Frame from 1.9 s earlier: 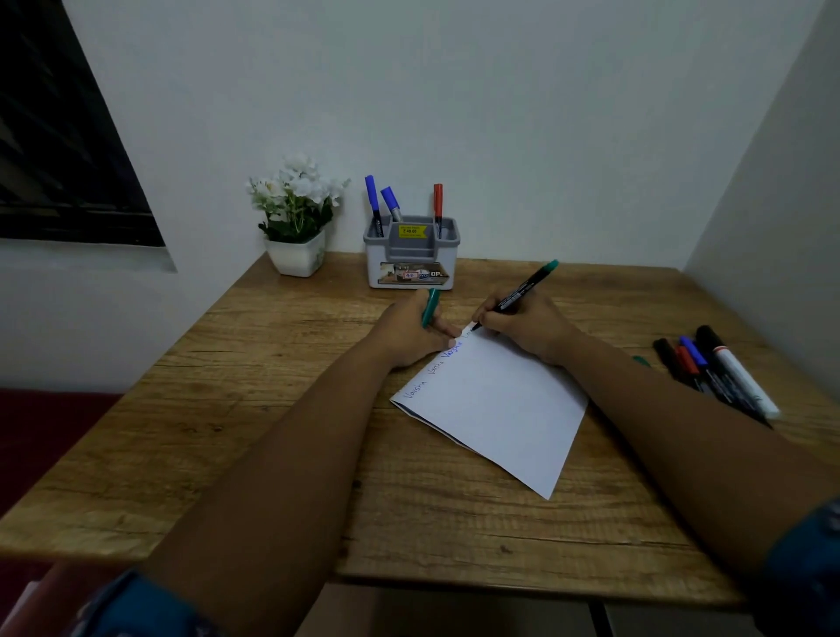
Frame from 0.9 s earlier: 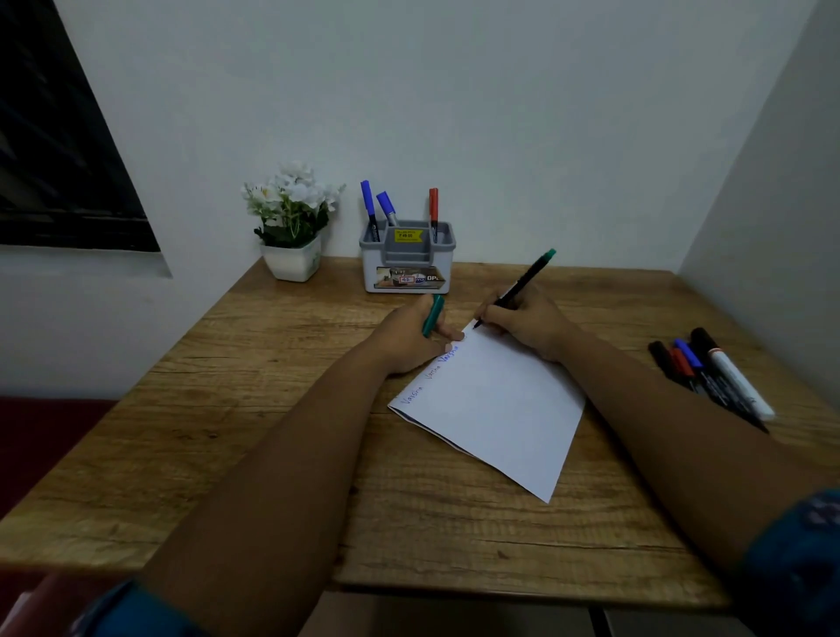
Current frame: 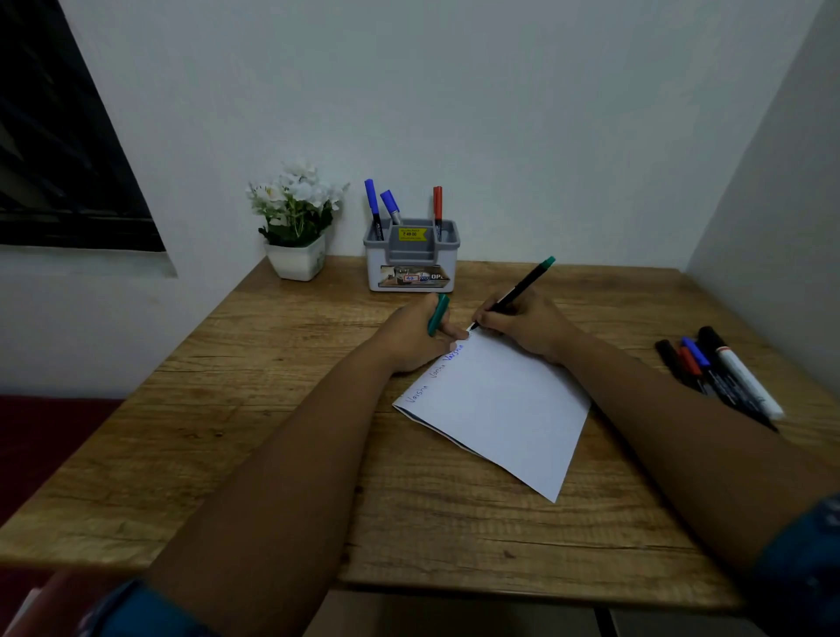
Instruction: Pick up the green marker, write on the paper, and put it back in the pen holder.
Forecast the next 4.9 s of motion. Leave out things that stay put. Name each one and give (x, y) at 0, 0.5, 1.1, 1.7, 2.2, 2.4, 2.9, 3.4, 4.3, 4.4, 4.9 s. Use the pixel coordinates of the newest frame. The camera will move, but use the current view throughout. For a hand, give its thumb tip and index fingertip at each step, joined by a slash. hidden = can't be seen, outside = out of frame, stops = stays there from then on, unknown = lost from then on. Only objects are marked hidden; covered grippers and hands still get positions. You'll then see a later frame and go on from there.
green marker: (517, 290) (538, 275) (470, 296) (468, 296) (431, 218) (419, 191) (393, 229) stops
green marker: (663, 377) (663, 377) (663, 377) (663, 377) hidden hidden hidden (656, 379) (533, 314) (556, 291) (529, 270)
left hand: (455, 347)/(447, 325) (466, 330)/(449, 321) (396, 272)/(406, 271) (419, 259)/(434, 267) (336, 226)/(353, 232) (338, 251)/(339, 257) (392, 256)/(382, 256) (502, 308)/(494, 300) (378, 252)/(398, 271) (381, 270)/(399, 281) (473, 344)/(472, 327)
right hand: (482, 316)/(479, 318) (496, 294)/(494, 297) (484, 290)/(465, 286) (442, 292)/(445, 286) (418, 248)/(424, 234) (415, 223)/(430, 146) (449, 216)/(415, 163) (640, 371)/(661, 370) (487, 279)/(459, 257) (521, 254)/(499, 231) (485, 286)/(486, 309)

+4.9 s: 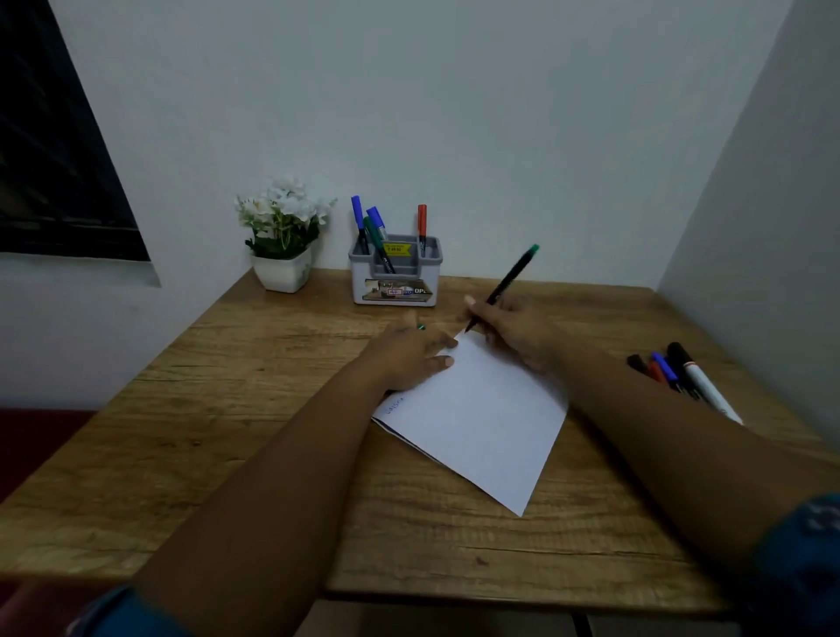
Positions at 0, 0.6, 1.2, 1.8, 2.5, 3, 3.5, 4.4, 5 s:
green marker: (504, 285) (502, 307) (502, 304) (505, 303) (508, 301) (507, 301) (533, 265) (449, 325) (398, 291)
left hand: (453, 356)/(453, 340) (453, 362)/(454, 339) (453, 364)/(452, 339) (452, 362)/(453, 340) (453, 363)/(453, 338) (453, 362)/(453, 338) (416, 299)/(421, 294) (411, 296)/(428, 292) (371, 252)/(364, 247)
right hand: (465, 300)/(467, 323) (467, 329)/(468, 334) (470, 327)/(471, 332) (473, 322)/(472, 329) (475, 321)/(475, 328) (476, 319)/(481, 328) (480, 266)/(498, 274) (430, 320)/(418, 302) (423, 299)/(412, 283)

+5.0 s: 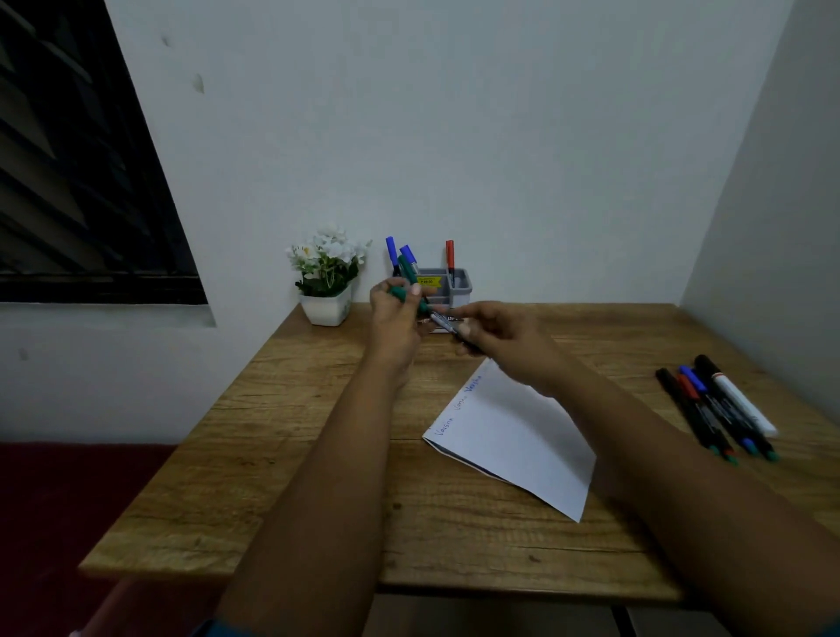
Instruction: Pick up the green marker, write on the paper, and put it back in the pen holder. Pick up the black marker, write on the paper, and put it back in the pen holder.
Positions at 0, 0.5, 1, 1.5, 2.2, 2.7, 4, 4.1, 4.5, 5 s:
green marker: (440, 320) (464, 267) stops
black marker: (685, 408) (685, 408) (685, 408) (685, 408) (639, 376) (562, 347) (508, 398) (494, 393) stops
left hand: (413, 287)/(406, 283) (414, 290)/(406, 278) (426, 313)/(415, 303) (481, 322)/(475, 327) (517, 322)/(513, 342) (506, 315)/(519, 326) (450, 420)/(469, 395) stops
right hand: (462, 326)/(451, 312) (461, 287)/(476, 209) (462, 268)/(457, 237) (605, 326)/(596, 318) (590, 333)/(584, 340) (524, 330)/(515, 349) (461, 426)/(457, 421) (453, 424)/(451, 422) (454, 428)/(457, 428) (451, 421)/(456, 422)

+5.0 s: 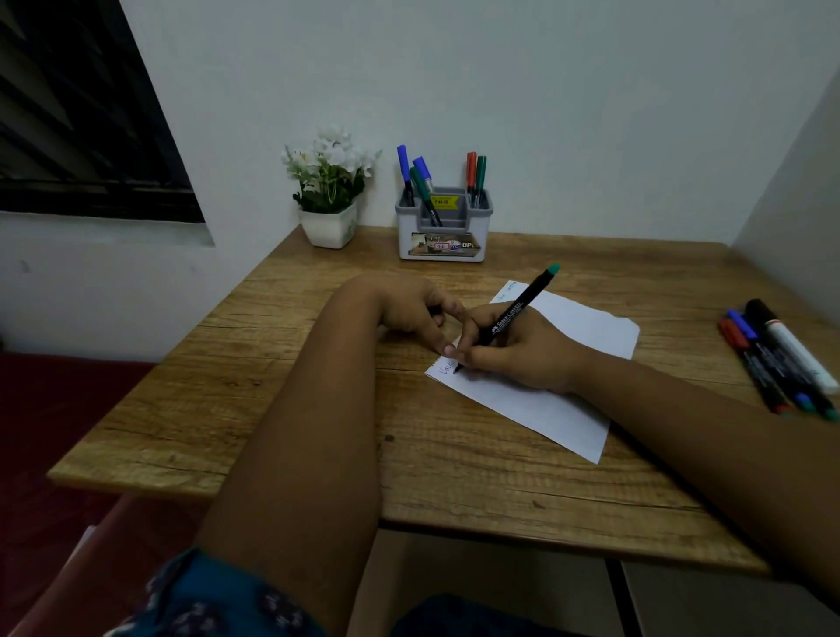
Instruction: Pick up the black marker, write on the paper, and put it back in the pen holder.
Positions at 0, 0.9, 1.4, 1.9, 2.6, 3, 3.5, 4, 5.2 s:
black marker: (509, 315) (512, 305) (515, 305) (509, 305) (507, 306) (511, 305) (503, 305) (506, 301) (508, 298)
left hand: (454, 354)/(477, 331) (459, 343)/(479, 320) (458, 334)/(478, 321) (458, 336)/(481, 318) (456, 335)/(479, 316) (449, 358)/(471, 337) stops
right hand: (456, 354)/(462, 355) (467, 339)/(464, 341) (474, 344)/(464, 340) (467, 347)/(463, 351) (467, 349)/(462, 353) (463, 342)/(463, 338) (469, 344)/(462, 347) (471, 345)/(466, 348) (473, 341)/(470, 344)

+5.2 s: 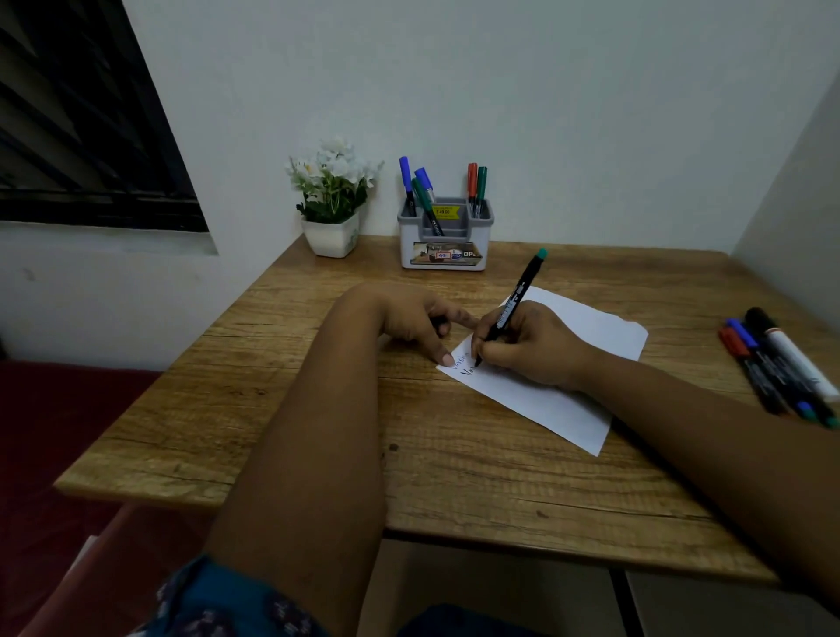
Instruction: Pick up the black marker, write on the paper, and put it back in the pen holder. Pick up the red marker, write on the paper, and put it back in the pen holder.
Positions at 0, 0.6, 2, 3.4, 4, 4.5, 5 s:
black marker: (511, 307) (516, 303) (561, 268) (467, 268) (414, 145) (412, 193) (406, 187)
left hand: (450, 362)/(482, 328) (451, 363)/(483, 325) (455, 355)/(481, 321) (457, 226)/(450, 200) (365, 228)/(357, 223) (397, 229)/(386, 225) (535, 253)/(521, 273)
right hand: (476, 349)/(473, 352) (480, 346)/(477, 350) (510, 293)/(506, 292) (476, 279)/(470, 260) (415, 146)/(423, 92) (418, 175)/(411, 148) (575, 254)/(566, 252)

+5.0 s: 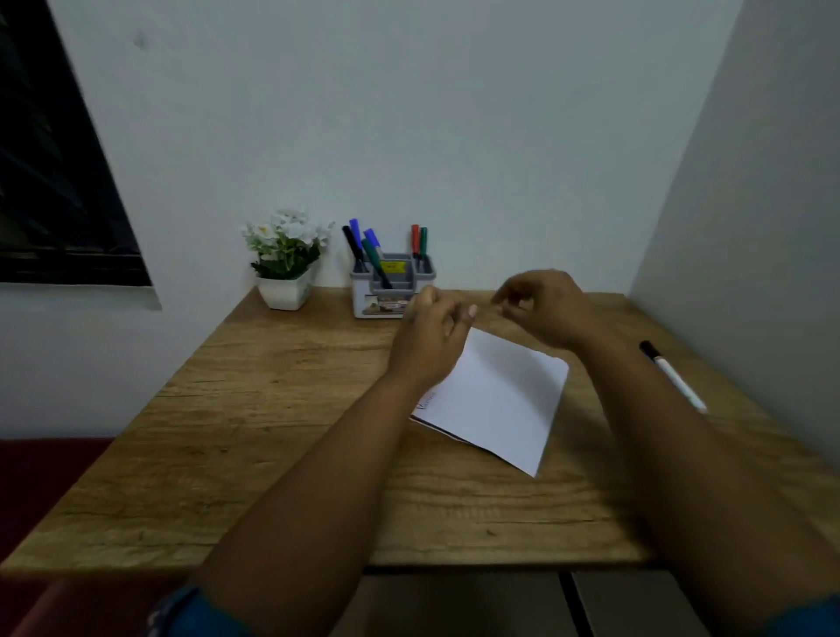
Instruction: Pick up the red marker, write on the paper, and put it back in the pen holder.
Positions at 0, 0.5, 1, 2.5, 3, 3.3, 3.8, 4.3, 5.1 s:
red marker: hidden (637, 376) (603, 390) (478, 324) (466, 349) (471, 347) stops
left hand: (470, 307)/(460, 323) (513, 338)/(507, 330) (501, 341)/(503, 333) (415, 395)/(433, 365) (422, 396)/(436, 367) stops
right hand: (503, 306)/(496, 304) (640, 383)/(645, 367) (613, 396)/(614, 397) (452, 341)/(442, 355) (443, 385)/(434, 380) (445, 379)/(437, 384) (440, 385)/(436, 390) (440, 380)/(434, 384) (443, 379)/(437, 383)

